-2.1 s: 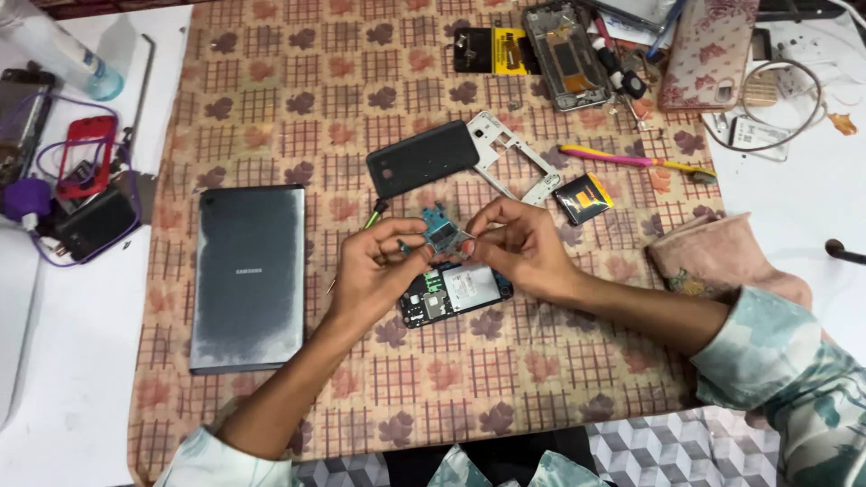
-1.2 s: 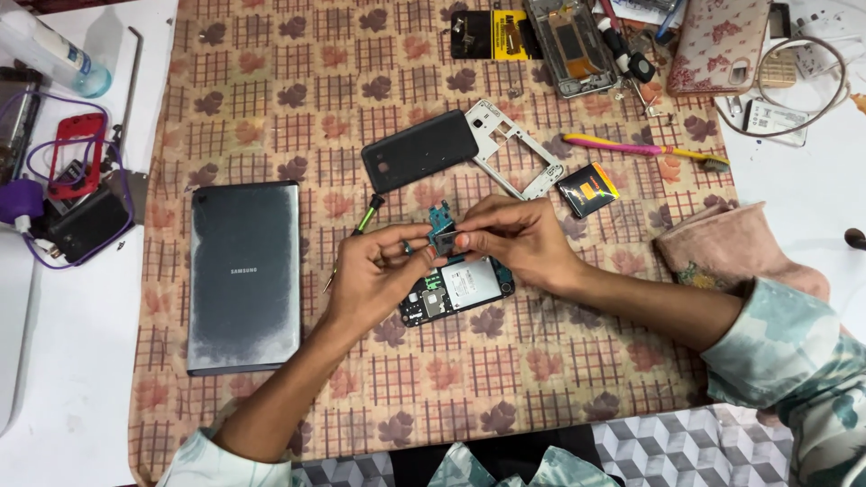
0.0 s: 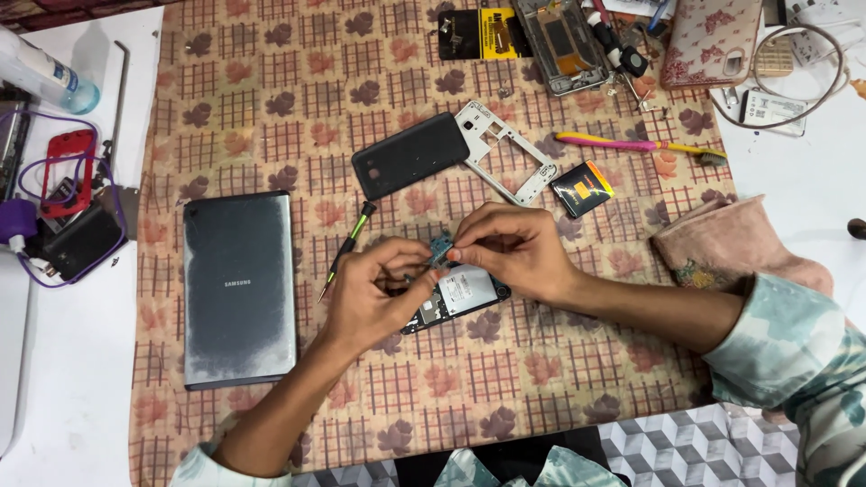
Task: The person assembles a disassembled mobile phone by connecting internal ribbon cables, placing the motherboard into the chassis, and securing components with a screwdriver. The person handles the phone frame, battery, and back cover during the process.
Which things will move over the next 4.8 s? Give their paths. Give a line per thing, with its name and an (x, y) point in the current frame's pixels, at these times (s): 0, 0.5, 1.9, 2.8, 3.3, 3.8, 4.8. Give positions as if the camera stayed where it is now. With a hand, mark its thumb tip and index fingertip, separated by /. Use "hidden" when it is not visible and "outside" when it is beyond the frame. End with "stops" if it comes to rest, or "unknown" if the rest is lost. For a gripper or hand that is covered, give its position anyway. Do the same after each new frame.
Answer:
teal phone motherboard: (438, 252) (434, 268) (432, 261) (436, 266) (421, 300) (417, 301) (418, 275)
left hand: (430, 274)/(431, 257) (429, 277)/(430, 259) (432, 285)/(426, 235) (425, 272)/(434, 251) (392, 250)/(404, 243) (403, 281)/(388, 271) (394, 280)/(401, 255)
right hand: (460, 257)/(456, 246) (455, 272)/(447, 262) (455, 268)/(442, 253) (453, 269)/(439, 233) (452, 304)/(453, 290) (446, 329)/(442, 293) (457, 281)/(442, 252)

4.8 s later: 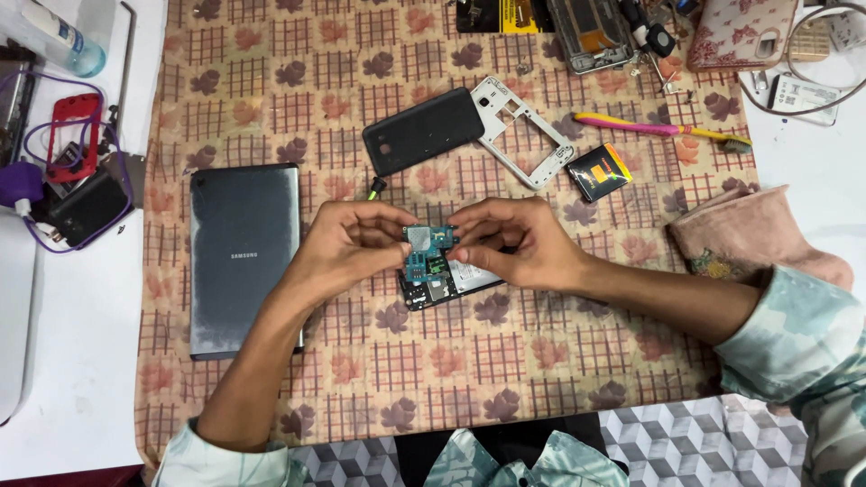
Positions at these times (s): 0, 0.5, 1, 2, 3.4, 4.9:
teal phone motherboard: (428, 249) (452, 254) (437, 235) (423, 279) stops
left hand: (403, 254)/(411, 228) (425, 263)/(429, 241) (422, 252)/(409, 243) (418, 259)/(416, 253) (422, 312)/(410, 250) (426, 274)/(429, 267)
right hand: (467, 257)/(453, 226) (467, 271)/(447, 216) (464, 259)/(454, 230) (447, 269)/(439, 251) (457, 298)/(432, 260) (452, 295)/(438, 249)

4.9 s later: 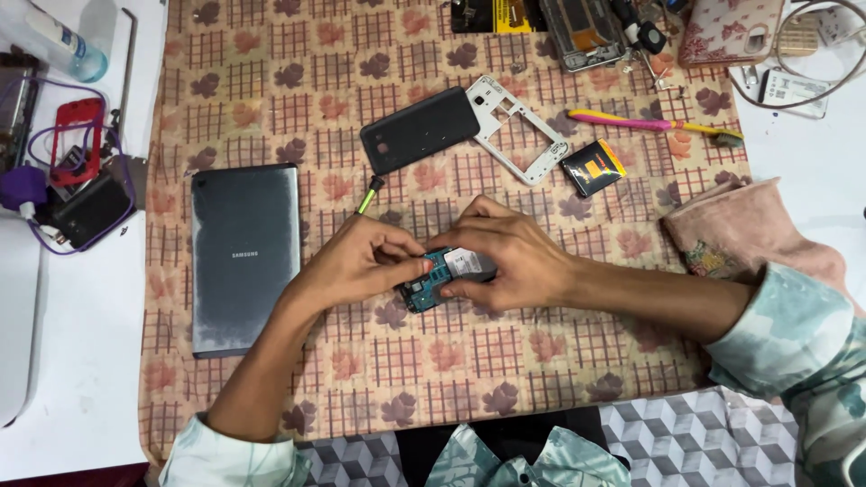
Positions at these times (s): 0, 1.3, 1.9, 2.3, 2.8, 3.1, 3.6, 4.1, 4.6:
teal phone motherboard: (426, 280) (417, 277) (409, 267) (413, 261) (409, 257) (410, 254) (409, 257) (400, 225) (412, 219)
black phone chassis: (451, 272) (447, 265) (440, 257) (439, 251) (438, 244) (437, 241) (436, 242) (435, 220) (444, 208)
left hand: (425, 271)/(428, 264) (422, 259)/(431, 240) (413, 249)/(425, 233) (414, 247)/(426, 228) (412, 234)/(427, 216) (411, 236)/(423, 214) (415, 229)/(422, 216) (425, 249)/(427, 195) (426, 239)/(418, 191)
right hand: (451, 291)/(437, 246) (479, 231)/(449, 222) (470, 241)/(444, 228) (462, 234)/(443, 225) (494, 228)/(440, 208) (483, 223)/(444, 206) (478, 229)/(444, 203) (476, 202)/(451, 190) (481, 190)/(467, 146)

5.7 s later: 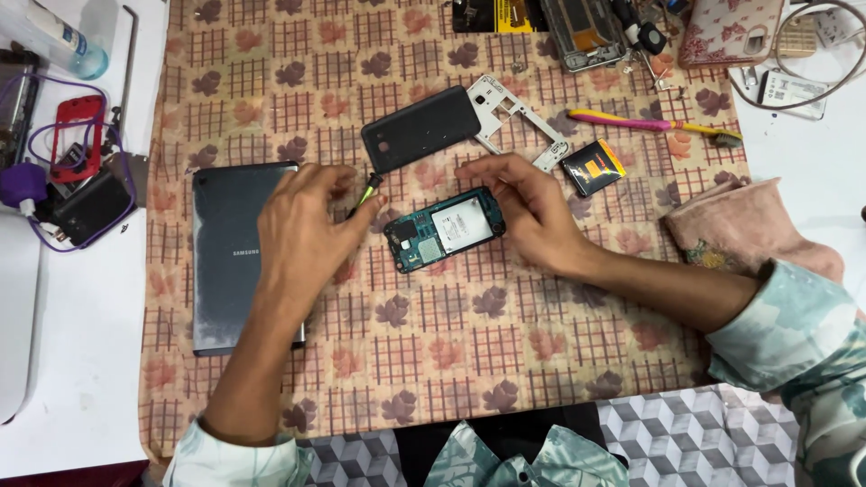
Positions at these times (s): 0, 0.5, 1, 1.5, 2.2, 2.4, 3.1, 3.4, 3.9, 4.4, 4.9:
teal phone motherboard: (413, 241) (425, 243) (424, 243) (428, 242) (426, 240) (426, 239) (425, 237) (424, 234) (443, 238) (545, 6) (551, 13)
black phone chassis: (445, 229) (453, 229) (452, 229) (457, 231) (451, 230) (451, 229) (452, 227) (449, 226) (468, 226) (574, 31) (583, 35)
black and yellow phone battery: (593, 168) (593, 168) (596, 178) (490, 229) (466, 226) (464, 227) (463, 223) (467, 223) (489, 226) (593, 51) (601, 57)
black phone back cover: (421, 130) (421, 130) (421, 130) (421, 130) (421, 130) (421, 130) (421, 130) (421, 130) (421, 130) (423, 141) (392, 118)
left hand: (373, 205)/(347, 178) (457, 273)/(430, 205) (451, 272)/(431, 212) (440, 275)/(429, 212) (439, 272)/(427, 211) (440, 271)/(426, 210) (439, 276)/(427, 209) (449, 260)/(438, 223) (434, 227)/(419, 209) (434, 189)/(386, 121) (417, 149)/(396, 69)
right hand: (500, 191)/(471, 171) (592, 101)/(573, 98) (611, 196)/(584, 151) (521, 250)/(486, 215) (479, 229)/(462, 200) (480, 235)/(460, 213) (478, 247)/(448, 192) (467, 249)/(451, 214) (491, 224)/(483, 214) (600, 31)/(603, 27) (608, 32)/(609, 25)

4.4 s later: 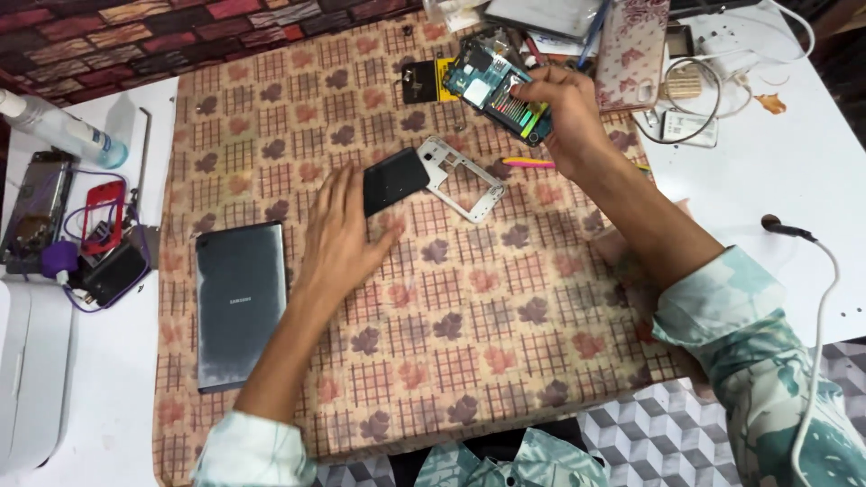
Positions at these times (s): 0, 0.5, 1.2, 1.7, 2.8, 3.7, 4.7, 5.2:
teal phone motherboard: (476, 74) (480, 80) (477, 81) (455, 161) (407, 244) (413, 250) hidden hidden
black phone chassis: (501, 92) (506, 95) (502, 96) (485, 162) (434, 238) (435, 256) (424, 272) (423, 274)
black and yellow phone battery: (517, 107) (523, 111) (520, 105) (505, 162) (447, 236) (449, 261) (438, 266) (437, 268)
white phone midframe: (460, 180) (460, 180) (467, 257) (409, 259) (409, 258) (415, 282) (420, 264) (417, 269)
black phone back cover: (386, 183) (362, 165) (358, 156) stops
left hand: (398, 222)/(353, 168) (384, 189)/(362, 127) (468, 300)/(470, 215) (393, 251)/(392, 239) (397, 295)/(371, 209) (402, 330)/(399, 247) (410, 306)/(389, 247) (410, 312)/(392, 251)
right hand: (521, 91)/(523, 88) (524, 93)/(525, 87) (524, 87)/(522, 83) (505, 156)/(489, 146) (445, 239)/(435, 223) (449, 254)/(438, 241) (471, 285)/(432, 251) (469, 294)/(413, 231)

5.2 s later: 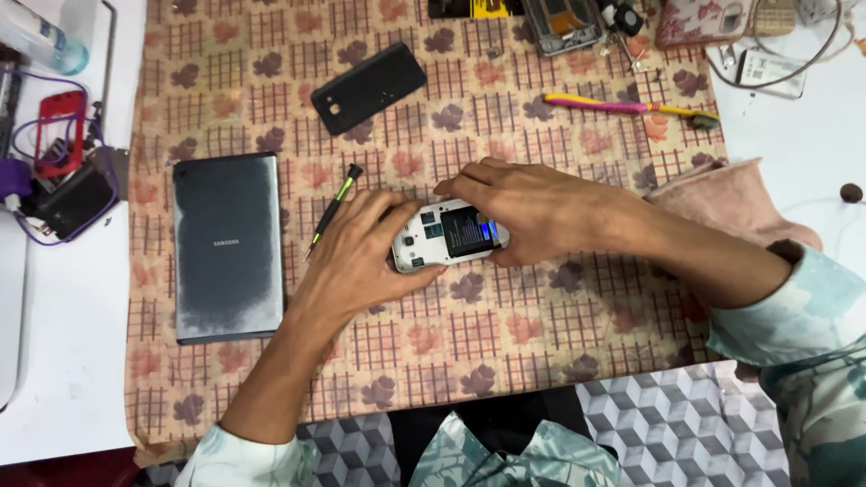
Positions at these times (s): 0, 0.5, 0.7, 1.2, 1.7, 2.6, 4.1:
black phone chassis: (451, 237) (452, 241) (448, 240) (447, 246) (453, 237) (419, 197) (423, 188)
black and yellow phone battery: (470, 231) (471, 237) (468, 235) (470, 241) (474, 237) (440, 193) (446, 190)
white phone midframe: (451, 234) (452, 238) (448, 238) (448, 245) (453, 236) (419, 195) (423, 187)
left hand: (434, 279)/(414, 208) (428, 281)/(413, 214) (424, 286)/(407, 217) (428, 298)/(415, 215) (421, 249)/(418, 235) (377, 193)/(385, 201) (394, 213)/(399, 188)
right hand: (504, 261)/(440, 185) (497, 269)/(449, 214) (496, 262)/(453, 218) (504, 271)/(449, 215) (490, 260)/(463, 234) (467, 180)/(456, 192) (466, 164)/(456, 178)

